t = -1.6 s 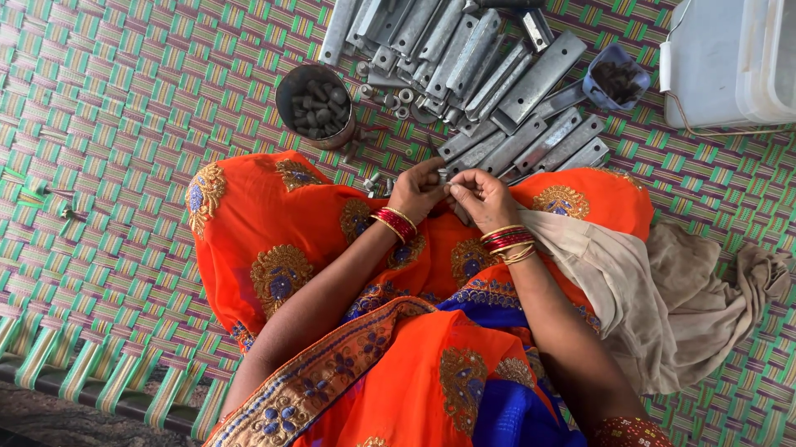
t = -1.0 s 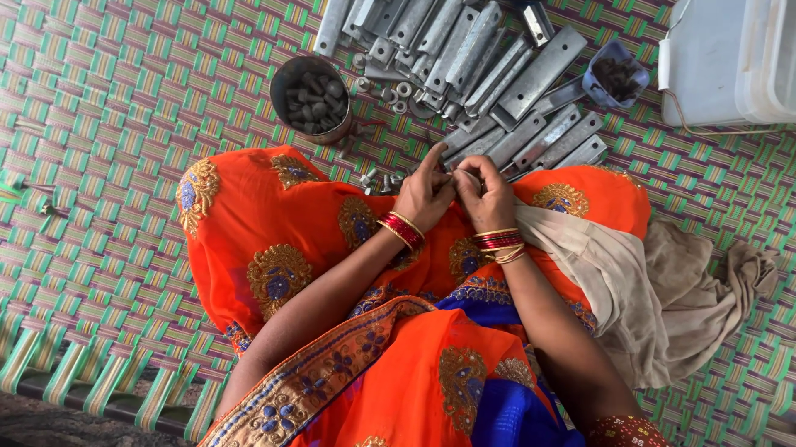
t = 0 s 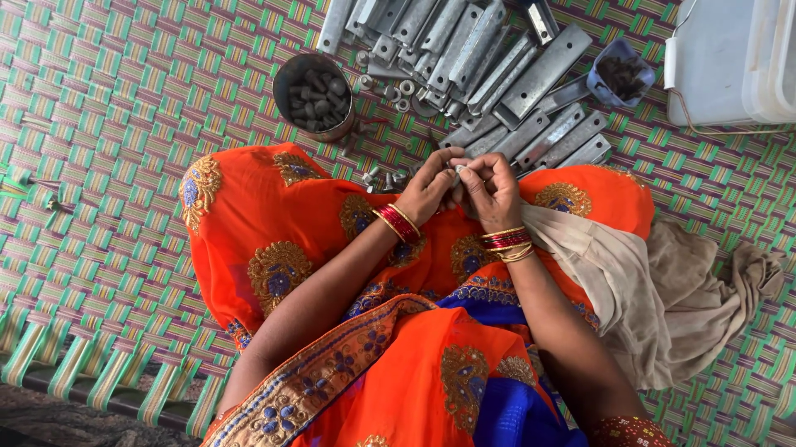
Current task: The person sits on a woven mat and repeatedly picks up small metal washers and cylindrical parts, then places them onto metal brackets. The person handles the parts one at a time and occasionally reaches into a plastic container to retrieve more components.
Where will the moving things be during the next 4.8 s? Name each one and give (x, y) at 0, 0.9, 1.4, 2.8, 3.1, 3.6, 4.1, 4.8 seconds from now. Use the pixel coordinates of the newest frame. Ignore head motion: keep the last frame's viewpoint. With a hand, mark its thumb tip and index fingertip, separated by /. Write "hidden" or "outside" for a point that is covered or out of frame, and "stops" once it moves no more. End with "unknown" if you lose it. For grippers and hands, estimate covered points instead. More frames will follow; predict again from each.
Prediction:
beige cloth rag: (627, 281) (624, 280) (624, 280) (616, 266) (618, 265) (617, 262) (622, 269) (624, 267)
small metal bushing: (459, 169) (461, 167) (464, 165) (449, 169) (390, 106) hidden hidden hidden
small metal bushing: hidden hidden hidden hidden hidden hidden (407, 154) (459, 176)
left hand: (453, 169)/(461, 151) (450, 161)/(456, 190) (455, 164)/(460, 190) (449, 183)/(441, 183) (391, 122)/(377, 130) (373, 159)/(372, 160) (411, 166)/(410, 144) (459, 185)/(461, 155)
right hand: (466, 172)/(469, 168) (473, 170)/(478, 165) (474, 170)/(479, 164) (461, 162)/(450, 159) (457, 170)/(450, 169) (445, 199)/(447, 180) (469, 172)/(463, 171) (472, 168)/(468, 166)

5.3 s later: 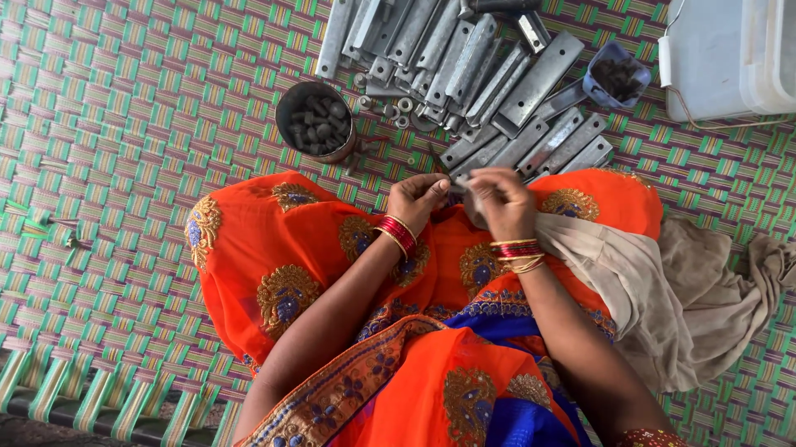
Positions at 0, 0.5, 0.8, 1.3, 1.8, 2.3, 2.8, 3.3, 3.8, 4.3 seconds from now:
left hand: (446, 182)/(447, 178) (451, 190)/(451, 179) (454, 194)/(451, 185) (449, 181)/(454, 179) (444, 187)/(446, 197) (444, 186)/(442, 206) (452, 185)/(450, 184) (455, 193)/(455, 178) (455, 188)/(458, 175) (458, 184)/(448, 195)
right hand: (476, 181)/(476, 177) (455, 203)/(453, 196) (454, 202)/(447, 209) (457, 192)/(452, 197) (453, 190)/(459, 176) (451, 204)/(452, 194) (464, 191)/(462, 186) (464, 190)/(468, 188) (463, 193)/(468, 188) (472, 180)/(464, 188)

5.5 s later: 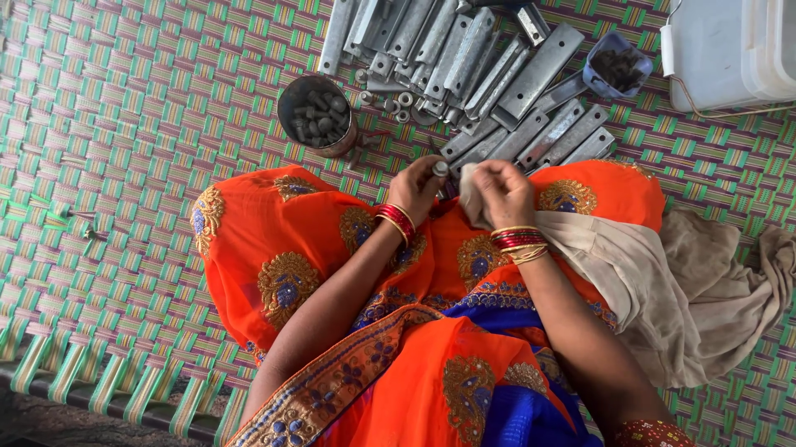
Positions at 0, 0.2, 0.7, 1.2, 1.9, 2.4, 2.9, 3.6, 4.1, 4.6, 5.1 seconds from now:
small metal bushing: (440, 169) (454, 177) (456, 176) (453, 178) (458, 183) (455, 179) (453, 181) (456, 184) (317, 108) hidden hidden
left hand: (438, 180)/(440, 163) (451, 184)/(456, 161) (450, 187)/(450, 155) (448, 189)/(448, 154) (452, 184)/(450, 167) (446, 175)/(450, 173) (449, 181)/(450, 174) (449, 174)/(453, 196) (329, 118)/(303, 103) (403, 182)/(398, 165) (423, 158)/(427, 160)
right hand: (476, 173)/(476, 171) (472, 173)/(475, 167) (469, 174)/(468, 169) (462, 181)/(462, 167) (468, 175)/(474, 175) (482, 169)/(486, 163) (460, 181)/(460, 171) (467, 173)/(467, 173) (450, 183)/(451, 185) (442, 230)/(437, 224) (448, 201)/(448, 200)

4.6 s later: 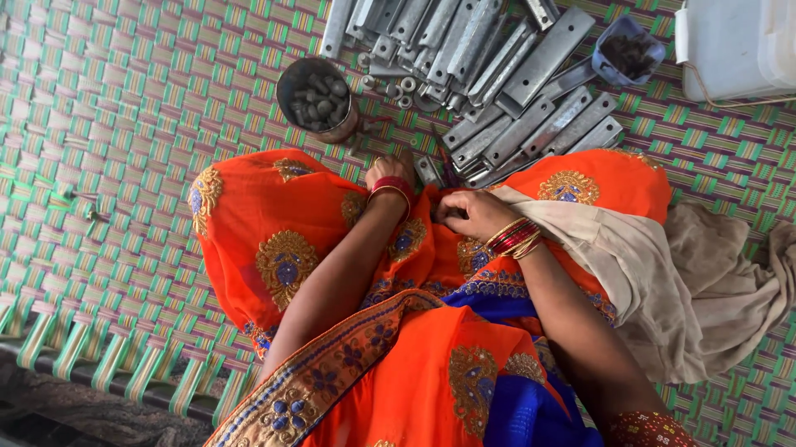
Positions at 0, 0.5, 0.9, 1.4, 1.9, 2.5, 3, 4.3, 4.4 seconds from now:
small metal bushing: hidden (426, 153) (456, 168) (458, 171) (464, 170) stops
left hand: (406, 172)/(401, 155) (427, 147)/(431, 150) (452, 173)/(450, 170) (450, 163)/(451, 168) (464, 177)/(457, 167) (466, 183)/(467, 158) (458, 181)/(458, 143) (461, 186)/(462, 156) (466, 183)/(461, 156)
right hand: (445, 222)/(440, 216) (452, 193)/(451, 192) (477, 170)/(477, 168) (461, 184)/(465, 170) (475, 171)/(474, 166) stops

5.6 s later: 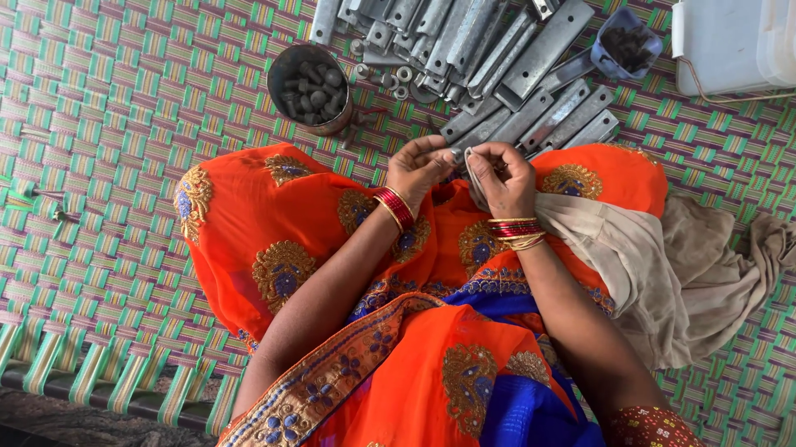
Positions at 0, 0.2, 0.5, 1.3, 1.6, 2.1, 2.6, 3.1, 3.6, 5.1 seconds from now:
left hand: (444, 156)/(441, 140) (441, 152)/(439, 141) (450, 159)/(451, 151) (455, 154)/(450, 163) (453, 157)/(452, 168) (450, 163)/(454, 150) (448, 155)/(455, 158) (439, 144)/(446, 163) (452, 157)/(459, 162) (389, 164)/(386, 152)
right hand: (471, 158)/(472, 153) (454, 172)/(458, 164) (482, 152)/(479, 149) (471, 159)/(471, 153) (468, 160)/(470, 151) (465, 160)/(468, 149) (464, 163)/(464, 155) (462, 171)/(464, 162) (465, 170)/(468, 166) (442, 215)/(438, 207)

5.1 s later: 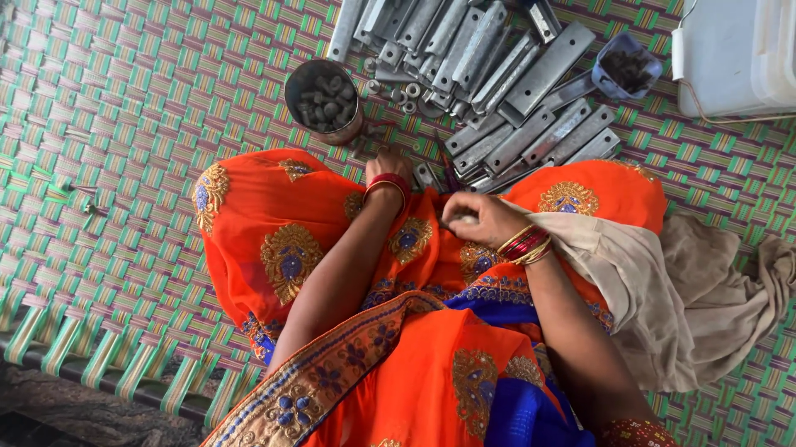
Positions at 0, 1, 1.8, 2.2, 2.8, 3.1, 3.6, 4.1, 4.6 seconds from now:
beige cloth rag: (641, 273) (640, 276) (654, 260) (652, 269) (647, 286) (659, 284) (656, 275) (635, 221) (648, 242)
small metal bushing: hidden hidden hidden hidden (466, 190) (468, 181) (462, 180) (451, 177) hidden
left hand: (401, 176)/(399, 163) (415, 177)/(413, 160) (396, 164)/(391, 163) (456, 183)/(453, 168) (467, 191)/(464, 186) (463, 191)/(461, 182) (465, 194)/(461, 186) (449, 171)/(454, 194) (465, 180)/(452, 187)
right hand: (452, 228)/(448, 220) (486, 167)/(489, 164) (484, 171)/(480, 158) (489, 166)/(484, 161) (479, 176)/(481, 173) (474, 184)/(476, 176) (474, 179)/(471, 175) (460, 176)/(456, 171) (472, 170)/(467, 167)

